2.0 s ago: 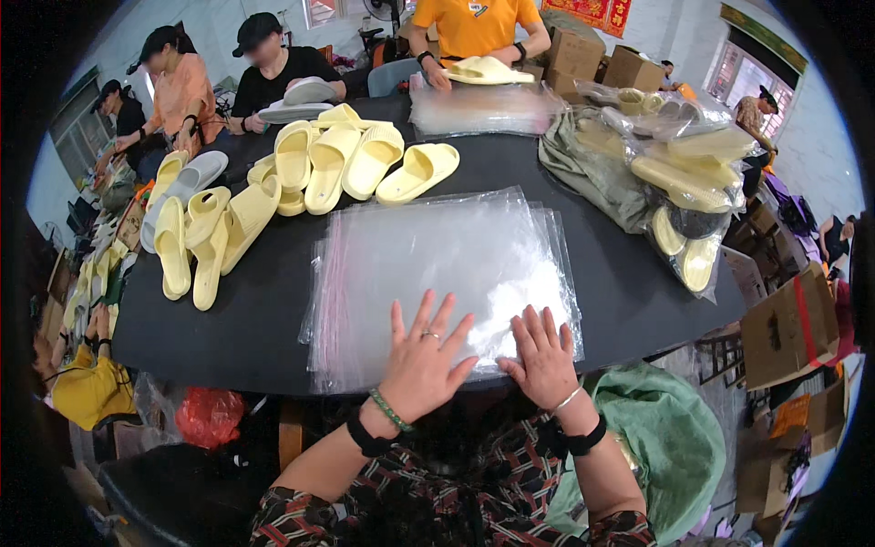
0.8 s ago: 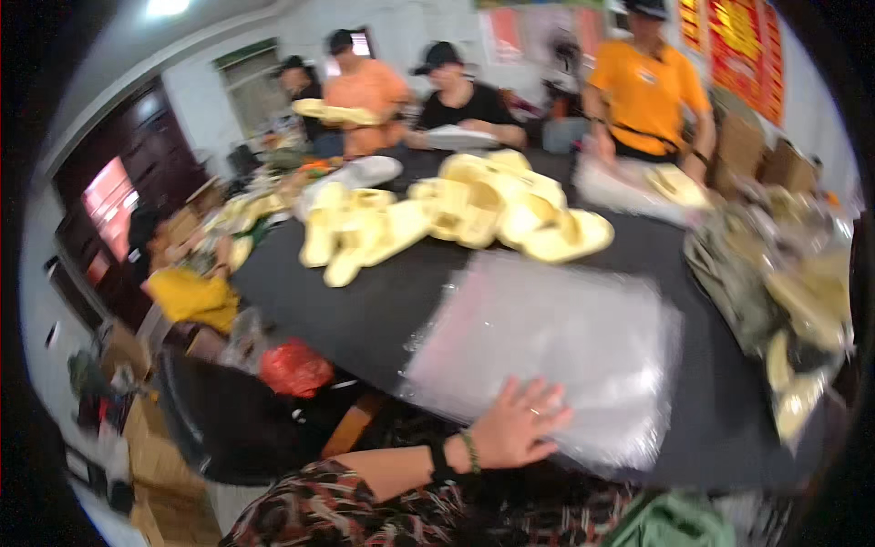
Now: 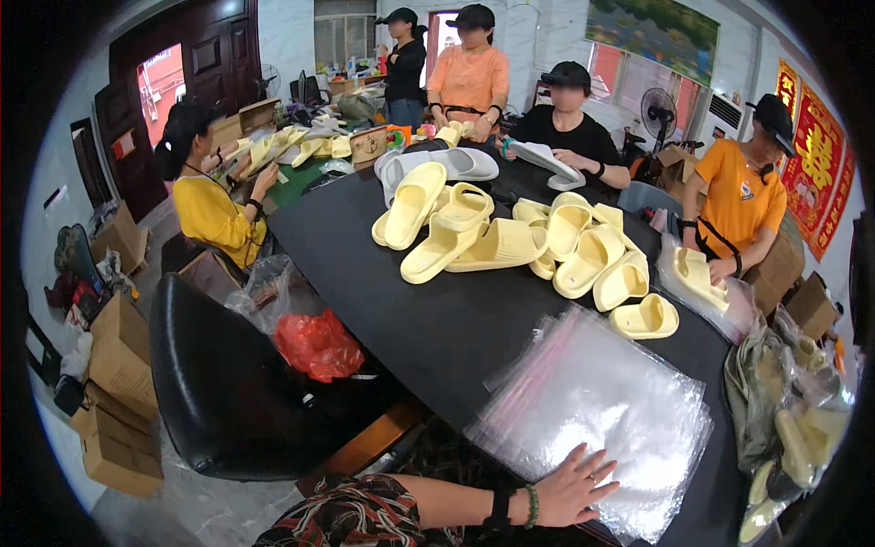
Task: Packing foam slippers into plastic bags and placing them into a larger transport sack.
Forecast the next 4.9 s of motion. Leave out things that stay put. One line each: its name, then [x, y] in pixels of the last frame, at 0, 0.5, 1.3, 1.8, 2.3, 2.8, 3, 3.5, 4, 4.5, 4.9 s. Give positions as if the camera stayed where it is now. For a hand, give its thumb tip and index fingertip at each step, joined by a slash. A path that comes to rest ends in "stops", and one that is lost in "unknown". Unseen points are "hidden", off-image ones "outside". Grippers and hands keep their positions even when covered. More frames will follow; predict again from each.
pair of yellow foam slippers: hidden [777, 429] [604, 409] [604, 409] [604, 409] [610, 413] [599, 422] [591, 421] [591, 412] [594, 412] [609, 417]
clear plastic bag: hidden [771, 437] [604, 421] [627, 434] [629, 439] [631, 437] [607, 426] [618, 429] [623, 427] [625, 427] [631, 428]
left hand: [596, 514]/[617, 482] [601, 518]/[621, 485] [590, 514]/[610, 486] [588, 512]/[610, 483] [577, 504]/[591, 474] [567, 484]/[578, 454] [551, 492]/[565, 463] [547, 495]/[555, 464] [543, 524]/[559, 515] [613, 520]/[631, 509] [621, 533]/[643, 524]

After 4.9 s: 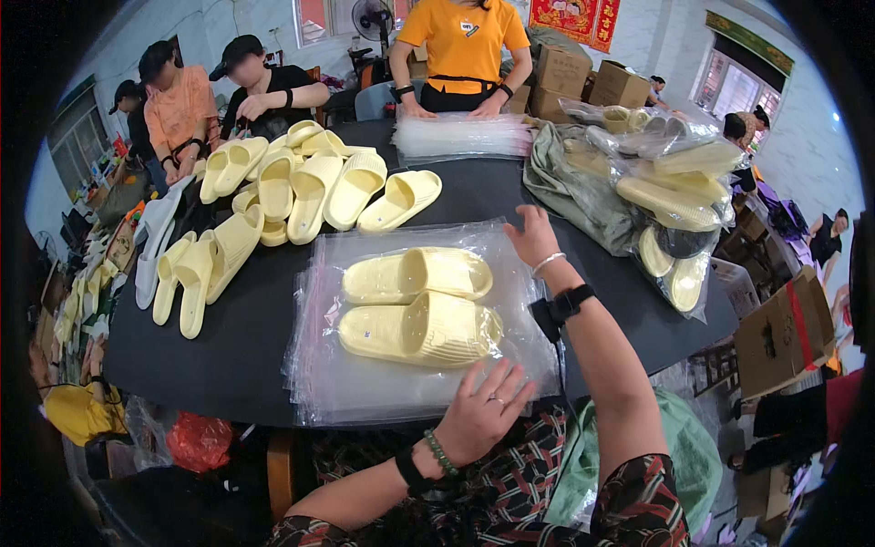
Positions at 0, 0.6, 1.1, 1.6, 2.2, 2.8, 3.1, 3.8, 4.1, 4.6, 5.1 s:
pair of yellow foam slippers: [418, 308] [418, 308] [418, 308] [418, 308] [429, 304] [290, 319] [230, 270] [424, 296] [314, 276] [355, 341] [254, 288]
clear plastic bag: [424, 313] [403, 324] [414, 318] [420, 316] [420, 307] [413, 317] stops
left hand: [512, 407]/[526, 385] [316, 337]/[313, 321] [338, 298]/[348, 274] [370, 338]/[381, 310] [419, 315]/[429, 285] [277, 317]/[282, 308] [214, 272]/[215, 261] [424, 289]/[424, 286] [320, 265]/[316, 264] [348, 337]/[344, 333] [237, 305]/[238, 289]
right hand: [501, 229]/[514, 211] [505, 375]/[505, 283] [501, 377]/[502, 287] unknown

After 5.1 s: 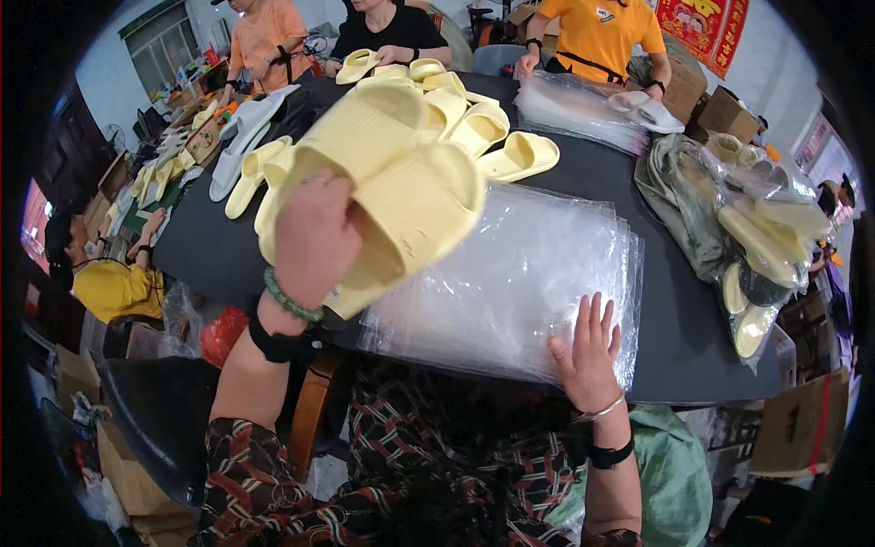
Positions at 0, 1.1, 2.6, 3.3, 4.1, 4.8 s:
pair of yellow foam slippers: [372, 196] [382, 257] [212, 185] stops
left hand: [344, 209]/[350, 193] [372, 249]/[369, 245] [479, 374]/[480, 322] [455, 190]/[454, 202] [451, 194]/[440, 174] [507, 315]/[515, 256]
right hand: [542, 349]/[590, 304] [529, 385]/[566, 331] [530, 385]/[560, 335] [530, 385]/[562, 337] [529, 384]/[558, 338] [542, 382]/[563, 334]

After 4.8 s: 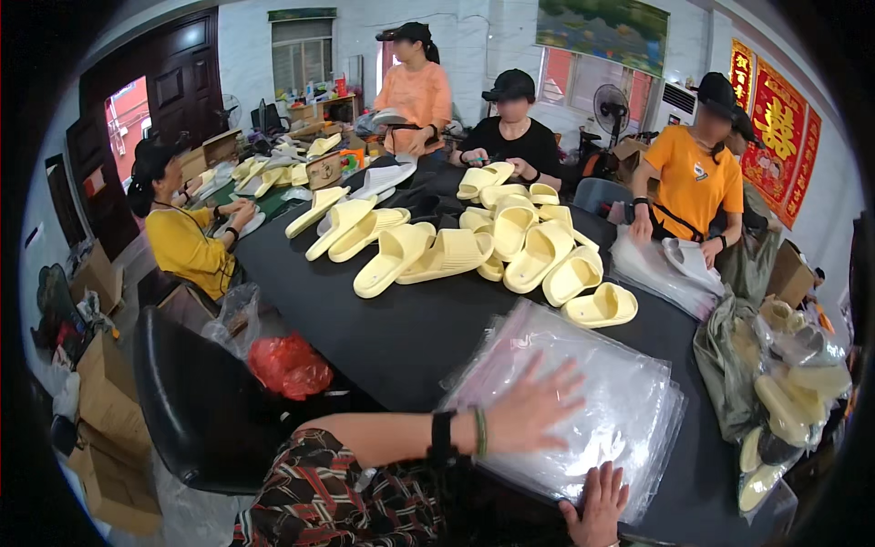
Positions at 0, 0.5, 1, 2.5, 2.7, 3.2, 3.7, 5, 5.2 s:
left hand: [563, 443]/[585, 398] [538, 490]/[561, 456] [547, 509]/[577, 475] [552, 516]/[587, 478] [557, 510]/[590, 470] [546, 511]/[576, 478] [529, 496]/[562, 463] [543, 506]/[574, 473] [545, 510]/[575, 475]
right hand: [565, 505]/[597, 470] [578, 502]/[609, 464] [557, 497]/[592, 466] [559, 519]/[602, 475] [560, 517]/[602, 473] [683, 540]/[692, 527] outside [479, 470]/[490, 479] [457, 470]/[474, 471]

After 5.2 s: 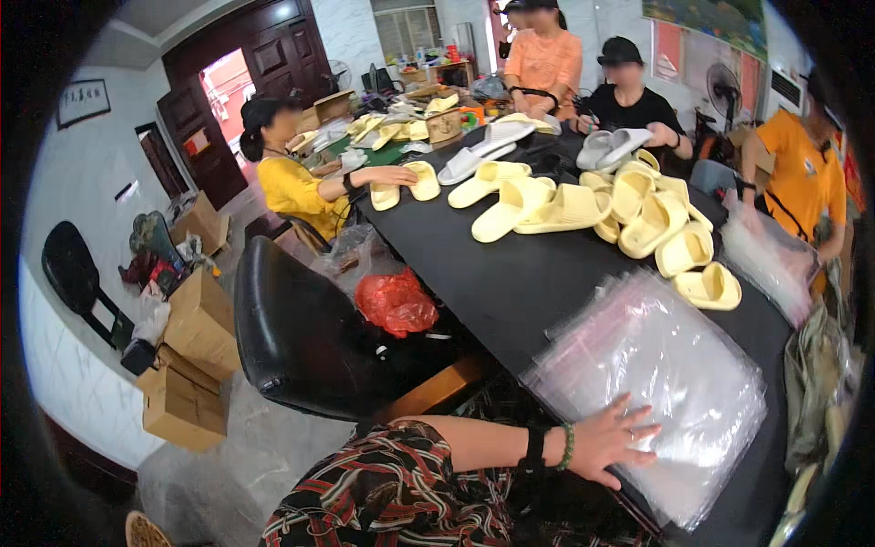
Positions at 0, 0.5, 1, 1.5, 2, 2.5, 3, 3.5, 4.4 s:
pair of white foam slippers: hidden hidden hidden hidden outside hidden [699, 387] stops
clear plastic bag: hidden hidden hidden hidden outside hidden [709, 382] [673, 388] [657, 380]
left hand: [613, 488]/[652, 457] [620, 488]/[657, 455] [620, 491]/[657, 458] [618, 488]/[656, 455] [612, 477]/[651, 446] [613, 474]/[651, 446] [611, 478]/[647, 449] [611, 478]/[641, 450] [669, 269]/[668, 276]
right hand: [539, 432]/[554, 439] [562, 487]/[582, 485] [570, 539]/[590, 533] outside unknown

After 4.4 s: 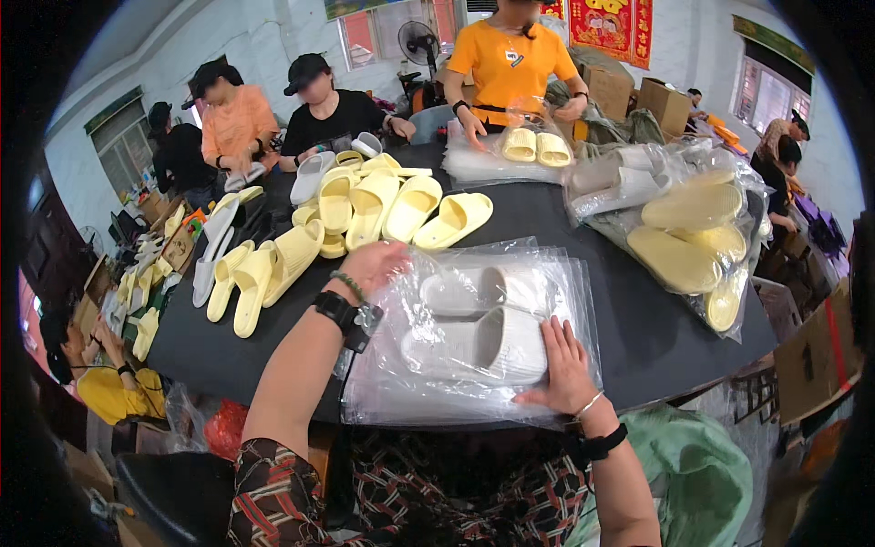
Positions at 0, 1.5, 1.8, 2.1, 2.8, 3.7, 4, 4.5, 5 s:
pair of white foam slippers: [479, 325] [436, 321] [307, 306] [387, 279] [409, 330] [428, 315] [369, 330] [216, 256] [218, 267]
left hand: [397, 243]/[404, 248] [406, 317]/[417, 310] [284, 300]/[284, 298] [355, 281]/[357, 275] [378, 317]/[372, 316] [424, 309]/[410, 312] [358, 321]/[353, 322] [225, 252]/[209, 248] [499, 428]/[498, 376]
right hand: [518, 404]/[549, 324] [511, 405]/[549, 325] [521, 369]/[544, 325] [536, 362]/[551, 324] [540, 365]/[555, 323] [544, 364]/[558, 325] [555, 364]/[562, 328] [555, 363]/[560, 328] [546, 364]/[555, 323]

